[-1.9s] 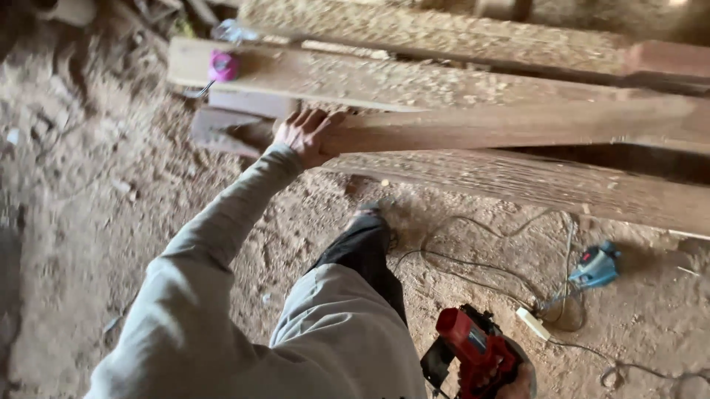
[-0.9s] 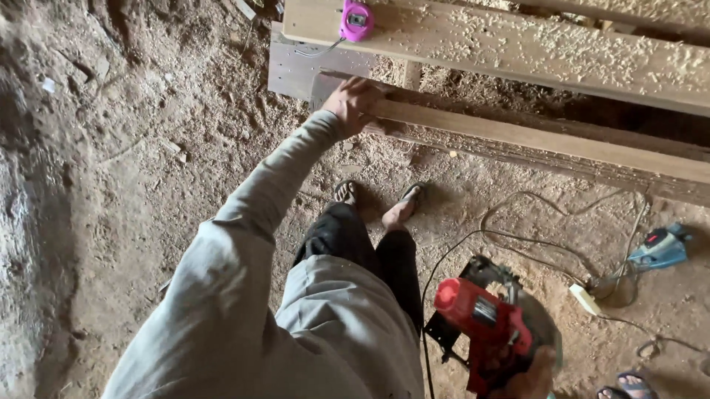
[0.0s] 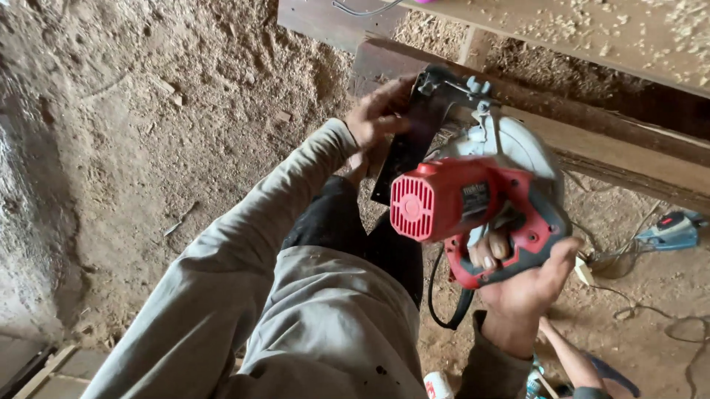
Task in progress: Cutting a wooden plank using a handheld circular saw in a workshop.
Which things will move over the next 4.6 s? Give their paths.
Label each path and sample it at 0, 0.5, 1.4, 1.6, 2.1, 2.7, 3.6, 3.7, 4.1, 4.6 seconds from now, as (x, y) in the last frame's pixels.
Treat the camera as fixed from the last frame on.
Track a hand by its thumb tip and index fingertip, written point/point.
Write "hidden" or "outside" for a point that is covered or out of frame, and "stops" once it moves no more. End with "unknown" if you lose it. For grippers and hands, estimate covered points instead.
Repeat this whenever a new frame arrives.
red circular saw: (477, 188) (477, 183) (473, 171) (474, 169) (476, 166) (477, 163) (479, 160) stops
long narrow wooden plank: (599, 147) (600, 145) (595, 131) (593, 126) (594, 124) (595, 120) (599, 117) stops
left hand: (406, 122)/(424, 76) (413, 109)/(416, 76) (410, 95)/(417, 85) (410, 93)/(417, 82) (410, 90)/(416, 83) (410, 88)/(416, 81) (412, 100)/(416, 74) (409, 103)/(413, 75) (410, 100)/(415, 75) (411, 97)/(417, 78)
right hand: (578, 244)/(515, 201) (590, 241)/(512, 191) (590, 232)/(510, 219) (593, 229)/(511, 211) (598, 222)/(513, 209) (600, 215)/(520, 186) (603, 217)/(520, 190) (602, 207)/(511, 199) (604, 201)/(524, 180) (605, 199)/(528, 174)

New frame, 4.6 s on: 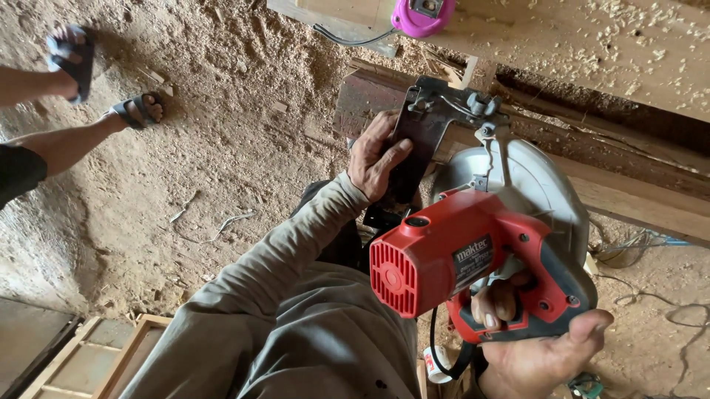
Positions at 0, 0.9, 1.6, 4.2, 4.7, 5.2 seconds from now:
red circular saw: (479, 226) (485, 221) (486, 217) (503, 199) (498, 220) (507, 195)
long narrow wooden plank: (619, 191) (629, 188) (632, 187) hidden hidden (680, 241)
left hand: (406, 141)/(414, 114) (409, 135)/(415, 123) (410, 131)/(399, 137) unknown
right hand: (606, 315)/(526, 256) (617, 319)/(509, 288) (622, 310)/(519, 289) (611, 212)/(590, 225) (621, 242)/(576, 238) (619, 322)/(547, 271)

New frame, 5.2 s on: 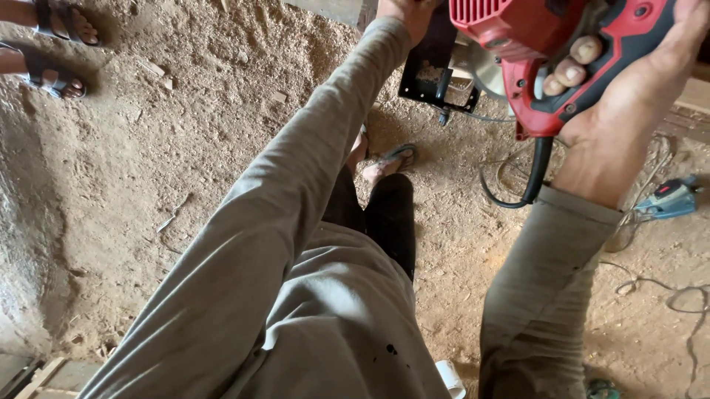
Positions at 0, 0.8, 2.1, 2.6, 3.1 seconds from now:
red circular saw: (530, 47) (526, 45) (573, 276) (582, 265) (590, 263)
long narrow wooden plank: (692, 95) (692, 93) (673, 87) (654, 75) (665, 81)
left hand: outside outside (623, 68)/(638, 42) (584, 67)/(620, 45) (594, 67)/(644, 51)
right hand: outside/(599, 34) (690, 9)/(589, 58) (651, 295)/(604, 274) (664, 279)/(617, 265) (682, 284)/(627, 250)

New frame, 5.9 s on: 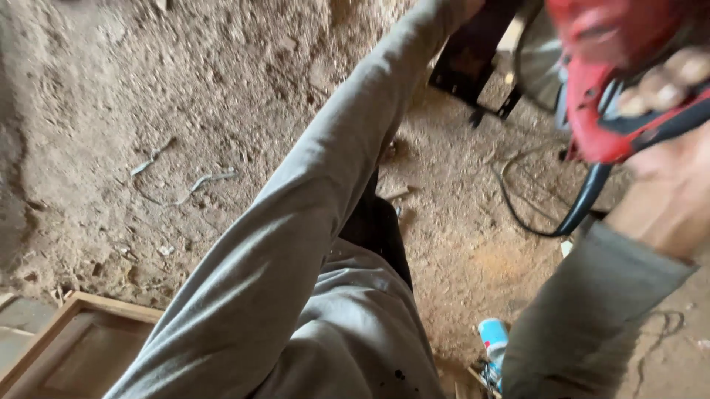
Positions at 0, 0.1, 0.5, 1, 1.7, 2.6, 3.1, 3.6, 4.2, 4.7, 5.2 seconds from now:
red circular saw: (582, 55) (590, 44) (574, 57) (580, 41) (594, 34) (583, 48) (599, 28) (594, 34) (604, 24) (598, 28) (612, 12)
right hand: outside/(701, 81) outside/(691, 64) outside/(647, 57) outside/(623, 93) outside/(647, 91) outside/(653, 97) outside/(651, 88) outside/(633, 95) outside/(657, 69) outside/(700, 58) outside/(674, 68)

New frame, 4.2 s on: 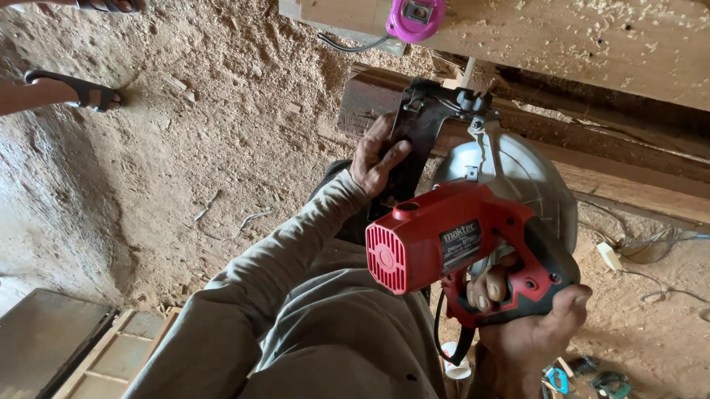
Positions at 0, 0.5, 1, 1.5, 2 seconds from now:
right hand: (585, 286)/(499, 264) (583, 284)/(538, 249) (591, 283)/(502, 274) (592, 284)/(502, 270) (596, 285)/(516, 257)

